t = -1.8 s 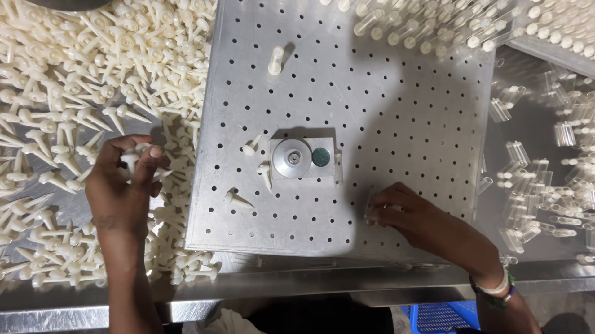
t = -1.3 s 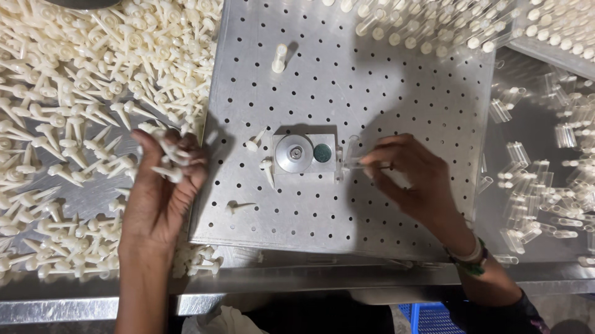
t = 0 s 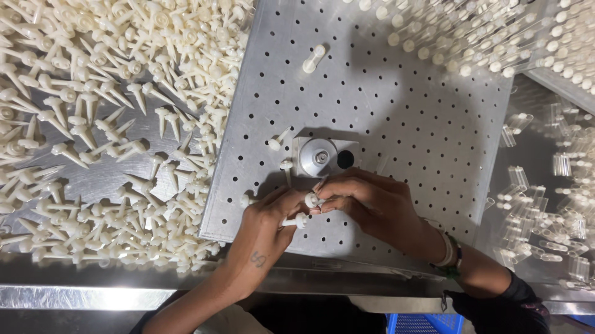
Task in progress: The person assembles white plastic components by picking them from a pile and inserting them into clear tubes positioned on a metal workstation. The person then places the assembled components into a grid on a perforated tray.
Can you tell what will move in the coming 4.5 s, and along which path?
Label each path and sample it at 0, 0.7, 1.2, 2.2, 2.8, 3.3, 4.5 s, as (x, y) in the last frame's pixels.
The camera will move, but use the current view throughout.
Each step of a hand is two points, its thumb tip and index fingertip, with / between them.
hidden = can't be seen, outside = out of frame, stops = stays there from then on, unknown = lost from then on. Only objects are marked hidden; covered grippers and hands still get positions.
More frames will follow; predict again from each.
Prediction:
handful of white plastic nozzles: (294, 221) (216, 177) (264, 203) (304, 218) (256, 188) (277, 205) (280, 219)
clear tube: (325, 199) (387, 24) (399, 29) (399, 29) hidden hidden hidden
clear tube: (373, 165) (373, 165) (391, 167) (335, 200) (375, 18) (384, 24) hidden
clear tube: (358, 175) (358, 175) (358, 175) (358, 175) (358, 175) (359, 176) (325, 197)
white plastic nozzle: (311, 199) (373, 30) (392, 35) (392, 35) hidden hidden hidden
white plastic nozzle: hidden hidden (274, 187) (321, 202) (364, 22) (377, 30) hidden
left hand: (292, 226)/(312, 186) (216, 158)/(212, 138) (254, 173)/(285, 182) (301, 218)/(317, 201) (279, 178)/(291, 173) (284, 184)/(302, 181) (296, 217)/(307, 205)
right hand: (336, 196)/(331, 187) (386, 45)/(378, 29) (391, 183)/(385, 166) (335, 200)/(331, 195) (376, 21)/(368, 18) (367, 184)/(366, 172) (328, 201)/(325, 192)

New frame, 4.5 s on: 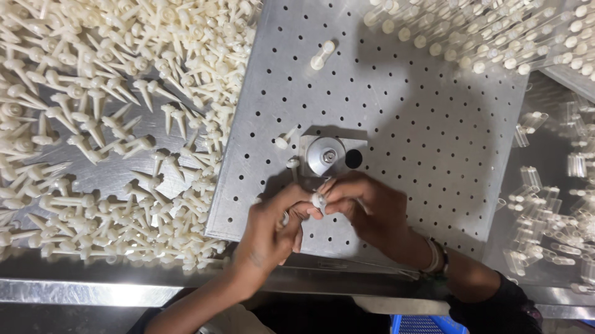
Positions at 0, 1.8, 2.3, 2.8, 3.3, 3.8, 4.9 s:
handful of white plastic nozzles: hidden hidden hidden hidden (180, 133) (180, 161) (318, 226)
small bunch of clear tubes: hidden (570, 184) (576, 158) (535, 172) (489, 173) (398, 159) hidden
right hand: (333, 201)/(330, 193) (562, 178)/outside (576, 156)/(589, 159) (528, 173)/(540, 174) (487, 185)/(490, 173) (404, 168)/(409, 140) (368, 208)/(373, 193)

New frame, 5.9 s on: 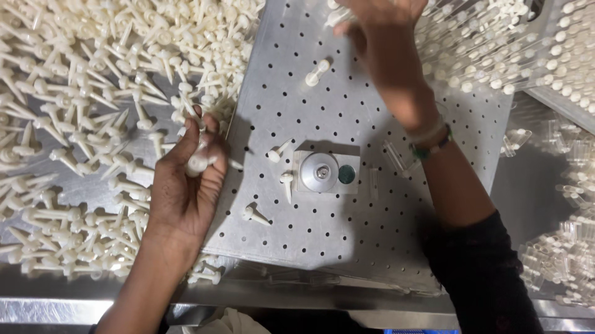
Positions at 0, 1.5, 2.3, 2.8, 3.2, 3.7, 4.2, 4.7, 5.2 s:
handful of white plastic nozzles: (200, 156) (268, 195) (310, 226) (294, 215) (202, 169) (200, 162) (271, 182) hidden hidden
clear tube: (344, 15) (355, 33) (355, 33) (355, 33) hidden hidden hidden hidden hidden
white plastic nozzle: (333, 19) (348, 38) (348, 38) (348, 38) hidden hidden hidden hidden hidden
clear tube: (396, 159) (350, 177) (344, 203) (356, 169) (329, 14) (377, 27) stops
white plastic nozzle: hidden (281, 178) (320, 210) (322, 180) (314, 17) (371, 33) stops
clear tube: (416, 165) (416, 165) (416, 165) (416, 165) (416, 165) (416, 165) (387, 181) (357, 196) (363, 139)
white plastic nozzle: hidden hidden hidden hidden (179, 145) (195, 132) (278, 169) (329, 208) (333, 137)
left hand: (190, 130)/(199, 120) (288, 176)/(308, 159) (300, 236)/(319, 207) (306, 213)/(311, 189) (199, 137)/(202, 125) (193, 140)/(211, 128) (275, 178)/(284, 164) (308, 221)/(325, 215) (298, 200)/(306, 176)
right hand: (345, 44)/(340, 10) (348, 197)/(350, 176) (345, 206)/(350, 182) (369, 161)/(358, 154) (339, 17)/(320, 15) (403, 143)/(384, 130) (380, 191)/(384, 178) (349, 212)/(353, 195) (354, 132)/(352, 128)

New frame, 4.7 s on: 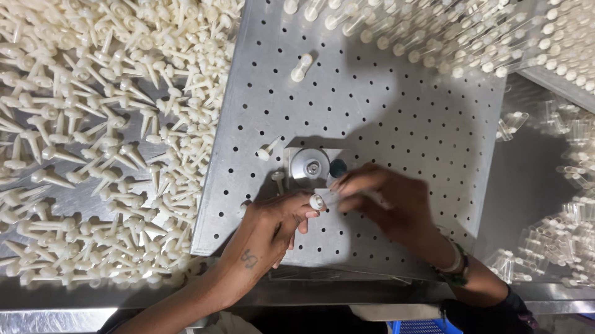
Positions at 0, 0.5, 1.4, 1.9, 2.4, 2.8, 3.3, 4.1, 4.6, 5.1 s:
clear tube: (340, 188) (340, 130) (345, 1) stops
white plastic nozzle: (317, 201) (311, 130) (346, 14) stops
left hand: (298, 216)/(316, 209) (286, 196)/(293, 171) (211, 156)/(223, 152) (205, 144)/(211, 140) unknown
right hand: (338, 204)/(340, 186) (335, 123)/(332, 119) (316, 60)/(290, 24) (386, 135)/(390, 120) (381, 135)/(380, 124) (377, 137)/(374, 125) (375, 137)/(374, 126) (371, 138)/(372, 126) stops

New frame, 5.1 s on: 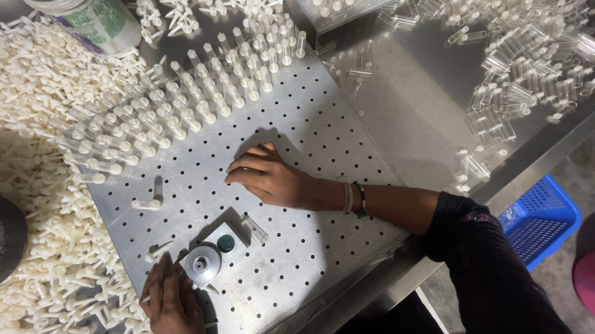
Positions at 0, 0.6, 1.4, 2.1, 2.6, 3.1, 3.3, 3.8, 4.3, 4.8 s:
handful of white plastic nozzles: hidden hidden hidden hidden hidden (106, 287) (105, 295) (84, 321) (120, 325) (120, 329)
bunch of clear tubes: hidden hidden hidden hidden hidden (463, 33) (437, 51) (408, 78) (295, 178) (260, 211)
left hand: (187, 280)/(178, 264) (188, 277)/(183, 260) (189, 275)/(184, 253) (99, 295)/(51, 304) (96, 279)/(48, 274) (123, 285)/(92, 281) (109, 283)/(95, 286) (53, 322)/(61, 310) (98, 318)/(98, 301) (84, 320)/(89, 315)
right hand: (245, 187)/(230, 184) (246, 185)/(232, 184) (291, 121)/(278, 118) unknown

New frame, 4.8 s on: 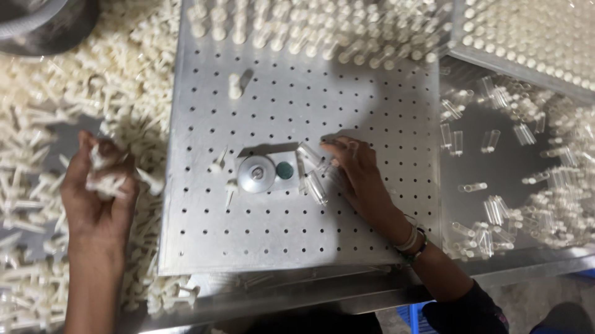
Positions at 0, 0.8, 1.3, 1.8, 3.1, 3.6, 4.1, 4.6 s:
handful of white plastic nozzles: (107, 173) hidden hidden hidden hidden hidden (136, 170) (246, 232)
bunch of clear tubes: (321, 162) (338, 178) stops
clear tube: hidden hidden hidden hidden hidden hidden (363, 166) (287, 180)
left hand: (79, 139)/(86, 137) (128, 134)/(138, 124) unknown
right hand: (337, 167)/(329, 143) (336, 196)/(324, 152) (337, 194)/(326, 150) (335, 195)/(328, 152) (338, 198)/(329, 156) (333, 183)/(331, 153) (352, 164)/(357, 153) (302, 197)/(283, 177)

